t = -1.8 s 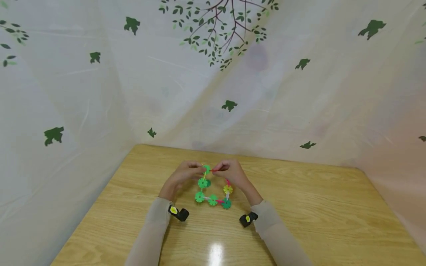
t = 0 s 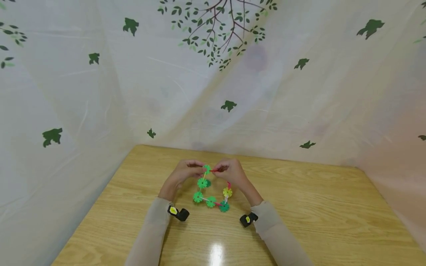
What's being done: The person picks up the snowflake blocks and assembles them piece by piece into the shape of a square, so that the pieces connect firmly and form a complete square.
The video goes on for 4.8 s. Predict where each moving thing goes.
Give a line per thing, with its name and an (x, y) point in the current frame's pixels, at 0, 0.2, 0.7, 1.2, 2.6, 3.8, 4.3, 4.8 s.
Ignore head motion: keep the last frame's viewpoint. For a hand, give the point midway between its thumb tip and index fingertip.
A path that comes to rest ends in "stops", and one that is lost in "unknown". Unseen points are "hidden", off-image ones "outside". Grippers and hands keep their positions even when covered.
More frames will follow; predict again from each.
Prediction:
teal snowflake block: (208, 183) (208, 183) (208, 183) (208, 183) (213, 175) (225, 168) (223, 170) (222, 170)
right hand: (213, 173) (213, 172) (211, 173) (212, 175) (214, 173) (225, 167) stops

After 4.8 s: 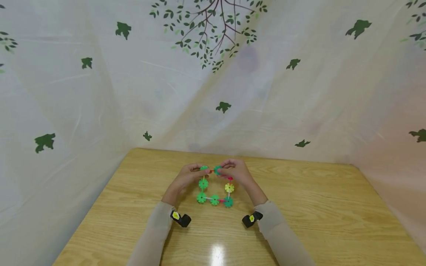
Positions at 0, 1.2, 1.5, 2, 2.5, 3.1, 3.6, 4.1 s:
multicolored snowflake block frame: (216, 187) (218, 185) (216, 185) (217, 185) (218, 185) (219, 193) (217, 199) (217, 200)
teal snowflake block: (218, 171) (218, 169) (218, 169) (217, 168) (218, 169) (218, 178) (216, 183) (217, 185)
left hand: (210, 170) (212, 169) (212, 168) (213, 170) (214, 169) (214, 177) (212, 182) (212, 184)
right hand: (219, 169) (220, 167) (220, 167) (220, 168) (220, 167) (222, 164) (207, 161) (197, 169)

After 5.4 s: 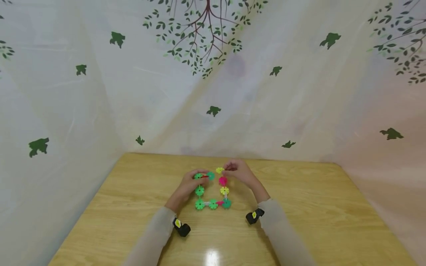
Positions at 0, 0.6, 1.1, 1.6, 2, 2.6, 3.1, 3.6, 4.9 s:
multicolored snowflake block frame: (212, 191) (216, 183) (215, 185) (213, 185) (212, 185) (212, 184) (215, 184) (212, 184) (211, 182)
teal snowflake block: (212, 176) (215, 169) (215, 170) (213, 170) (212, 170) (212, 169) (213, 169) (211, 169) (209, 168)

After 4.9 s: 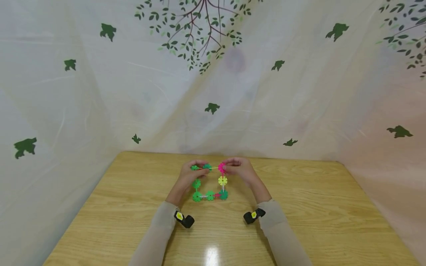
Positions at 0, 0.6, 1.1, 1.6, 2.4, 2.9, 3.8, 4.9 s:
multicolored snowflake block frame: (210, 182) (210, 182) (211, 183) (212, 182) (211, 183) (212, 183) (214, 184) (218, 183)
teal snowflake block: (208, 167) (209, 168) (210, 168) (210, 168) (210, 169) (211, 170) (211, 171) (218, 170)
yellow snowflake block: (215, 168) (215, 168) (216, 168) (216, 168) (215, 169) (216, 169) (218, 170) (224, 170)

